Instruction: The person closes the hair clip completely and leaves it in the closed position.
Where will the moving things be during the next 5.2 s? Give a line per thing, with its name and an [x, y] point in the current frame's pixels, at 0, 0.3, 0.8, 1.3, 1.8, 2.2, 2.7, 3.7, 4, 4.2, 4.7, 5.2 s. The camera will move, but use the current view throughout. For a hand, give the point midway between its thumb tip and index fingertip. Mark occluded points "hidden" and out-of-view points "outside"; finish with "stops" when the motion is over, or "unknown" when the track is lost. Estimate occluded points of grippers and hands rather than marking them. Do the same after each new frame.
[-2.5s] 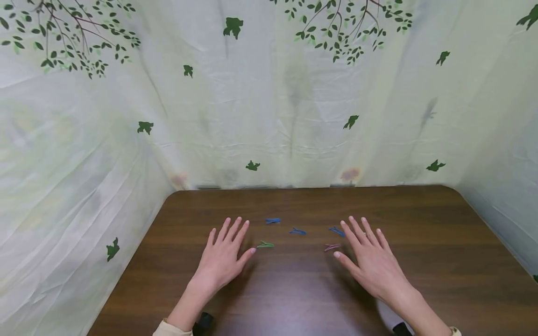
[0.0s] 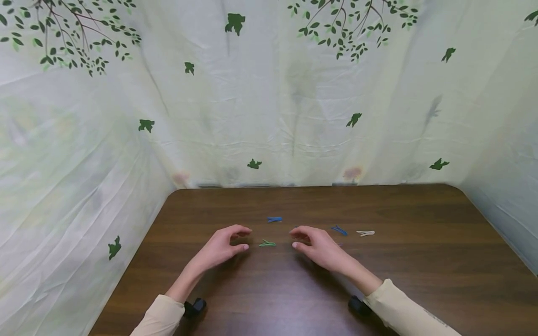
green hair clip: [267, 244] [267, 244] [267, 244] [267, 244] [267, 244] [268, 244] [267, 244] [271, 244] [272, 244] [274, 245] [277, 242] [281, 240]
left hand: [242, 239] [242, 239] [245, 242] [246, 242] [248, 242] [248, 242] [248, 242] [247, 243] [247, 243] [247, 243] [250, 242] [255, 240]
right hand: [284, 239] [279, 240] [272, 243] [268, 243] [265, 242] [263, 244] [263, 243] [267, 243] [268, 244] [269, 244] [272, 242] [278, 239]

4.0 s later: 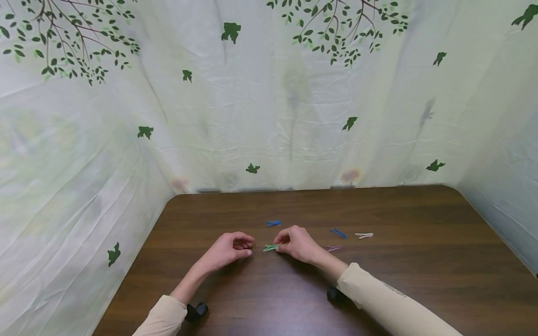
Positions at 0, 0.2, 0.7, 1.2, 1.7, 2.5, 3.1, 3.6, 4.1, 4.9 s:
green hair clip: [271, 247] [272, 248] [275, 245] [280, 243] [287, 244] [302, 250] [309, 254] [314, 260] [312, 262] [308, 258]
left hand: [246, 247] [246, 247] [249, 245] [254, 243] [262, 246] [275, 252] [287, 256] [296, 261] [300, 263] [297, 260]
right hand: [267, 247] [268, 247] [271, 245] [276, 242] [285, 243] [299, 249] [307, 254] [311, 259] [310, 261] [306, 259]

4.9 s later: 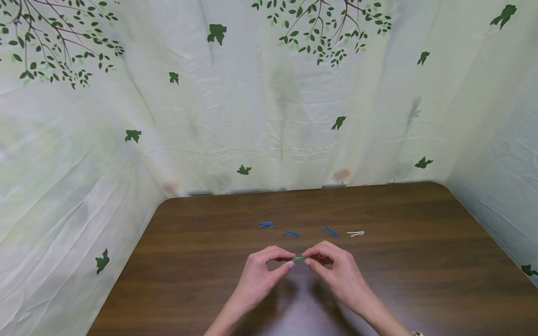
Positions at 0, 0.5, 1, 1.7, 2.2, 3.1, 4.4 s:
green hair clip: [298, 259] [298, 258] [298, 261] [297, 259] [294, 259] [288, 261] [275, 263]
left hand: [288, 261] [287, 259] [286, 261] [286, 259] [282, 261] [274, 261] [260, 264]
right hand: [296, 259] [296, 258] [295, 262] [295, 257] [292, 260] [284, 263] [272, 265]

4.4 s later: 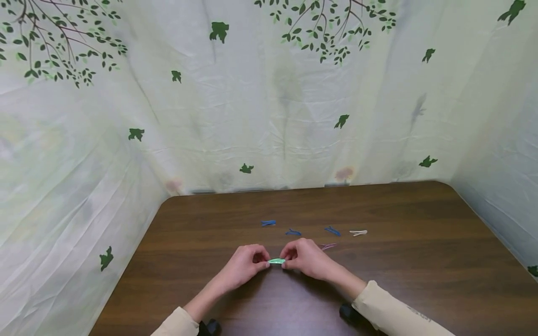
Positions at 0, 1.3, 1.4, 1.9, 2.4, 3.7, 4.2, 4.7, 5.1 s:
left hand: [262, 263] [258, 265] [258, 265] [259, 263] [261, 253] [271, 236] stops
right hand: [274, 263] [271, 266] [271, 266] [272, 264] [277, 256] [293, 233] stops

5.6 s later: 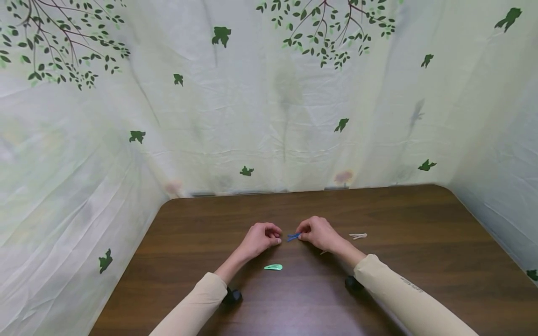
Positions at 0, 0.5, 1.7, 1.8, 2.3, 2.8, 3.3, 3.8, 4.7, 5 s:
blue hair clip: [293, 237] [294, 236] [296, 238] [296, 238] [296, 242] [299, 248] [301, 254] [301, 256] [303, 256] [305, 262]
left hand: [274, 237] [273, 239] [271, 238] [271, 239] [273, 244] [280, 251] [285, 255] [290, 260] [291, 258] [290, 264]
right hand: [290, 235] [291, 235] [292, 238] [293, 238] [293, 243] [298, 249] [300, 255] [299, 258] [301, 258] [302, 262]

